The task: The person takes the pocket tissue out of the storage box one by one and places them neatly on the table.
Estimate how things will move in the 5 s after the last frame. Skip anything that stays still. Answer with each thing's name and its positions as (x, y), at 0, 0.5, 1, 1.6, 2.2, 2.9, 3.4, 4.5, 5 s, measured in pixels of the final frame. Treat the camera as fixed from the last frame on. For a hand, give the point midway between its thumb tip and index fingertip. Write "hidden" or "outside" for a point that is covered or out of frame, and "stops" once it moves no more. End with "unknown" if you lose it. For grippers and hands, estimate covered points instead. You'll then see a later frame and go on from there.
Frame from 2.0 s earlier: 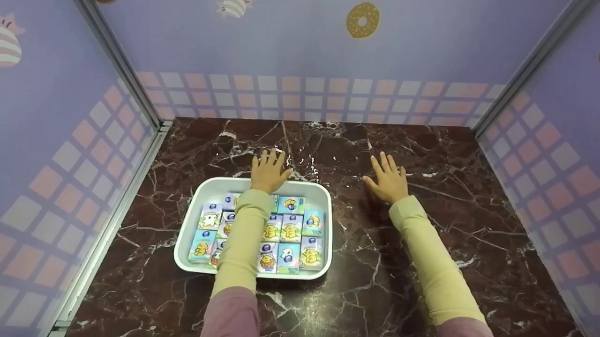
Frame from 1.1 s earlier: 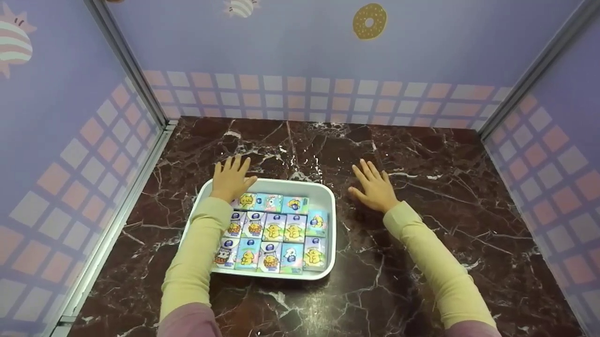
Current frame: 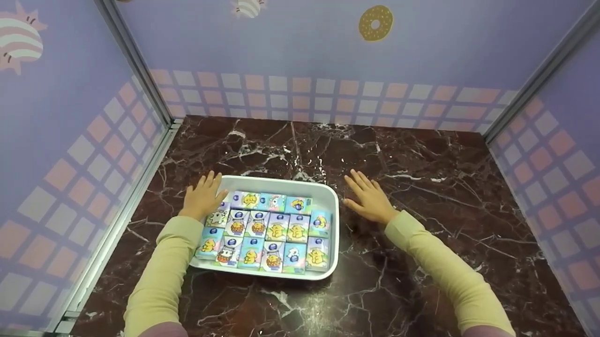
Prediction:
blue tissue pack with yellow cartoon: (320, 223) (320, 223) (320, 223) (320, 223) (316, 225) (315, 225) (315, 225) (322, 188) (348, 175)
right hand: (341, 184) (330, 194) (314, 213) (309, 231) (310, 224) (307, 219) (308, 219) (316, 181) (342, 169)

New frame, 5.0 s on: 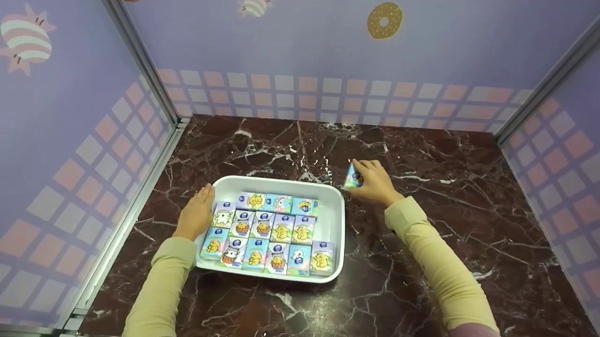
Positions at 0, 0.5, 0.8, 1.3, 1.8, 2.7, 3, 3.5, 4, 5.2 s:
blue tissue pack with yellow cartoon: (354, 176) (361, 187) (361, 192) stops
right hand: (348, 170) (358, 182) (357, 188) (356, 188) (355, 186) (322, 197) (313, 216) (313, 244) (315, 255) (319, 251)

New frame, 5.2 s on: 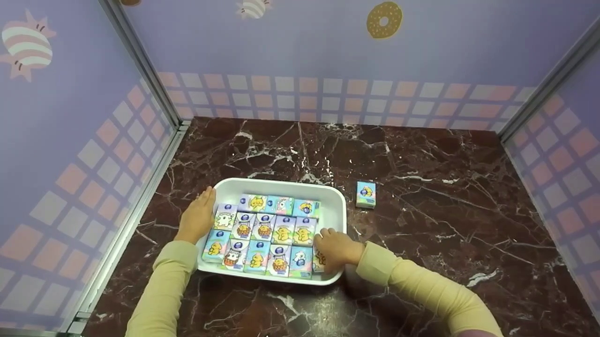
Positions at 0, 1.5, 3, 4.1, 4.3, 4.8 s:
purple tissue pack with yellow cartoon: (322, 256) (341, 204) (385, 195) stops
right hand: (321, 253) (337, 198) (384, 190) (381, 188) (375, 182) (348, 183)

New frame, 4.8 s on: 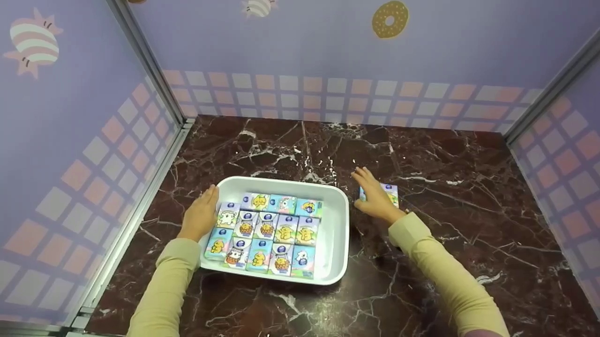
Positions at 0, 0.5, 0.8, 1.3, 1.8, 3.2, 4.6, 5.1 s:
blue tissue pack with white cartoon: (303, 260) (303, 260) (303, 260) (303, 260) (303, 260) (301, 262) (315, 245) (325, 226)
right hand: (352, 183) (330, 198) (318, 211) (305, 237) (301, 258) (298, 263) (312, 246) (323, 223)

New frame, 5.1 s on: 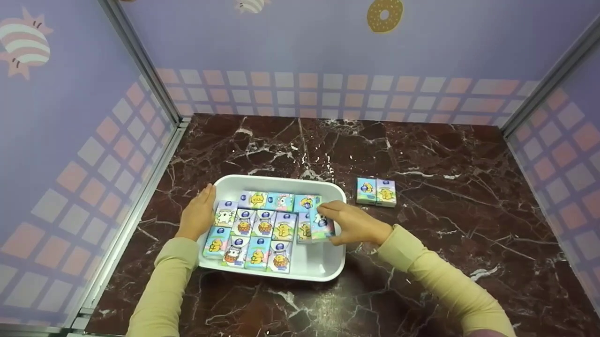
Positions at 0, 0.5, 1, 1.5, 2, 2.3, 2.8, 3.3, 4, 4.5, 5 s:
blue tissue pack with white cartoon: (322, 223) (339, 204) (358, 193) (378, 188) (394, 187) (402, 190) stops
right hand: (320, 219) (338, 200) (360, 191) (380, 186) (396, 184) (402, 185) (407, 187) (406, 187) (402, 187) (390, 181) (365, 179)

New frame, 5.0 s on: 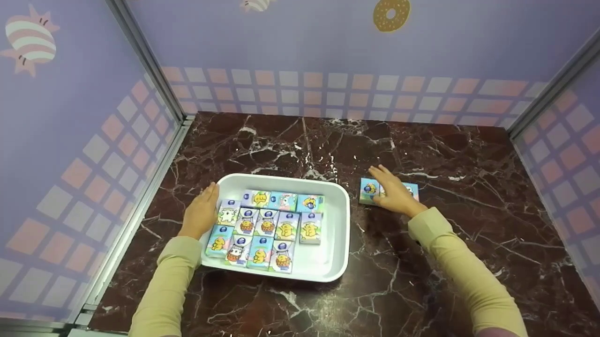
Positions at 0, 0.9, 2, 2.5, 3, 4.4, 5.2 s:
purple tissue pack with yellow cartoon: (310, 227) (310, 227) (310, 227) (310, 228) (310, 228) (323, 211) (354, 189)
right hand: (369, 180) (325, 205) (306, 225) (309, 227) (310, 228) (321, 205) (351, 186)

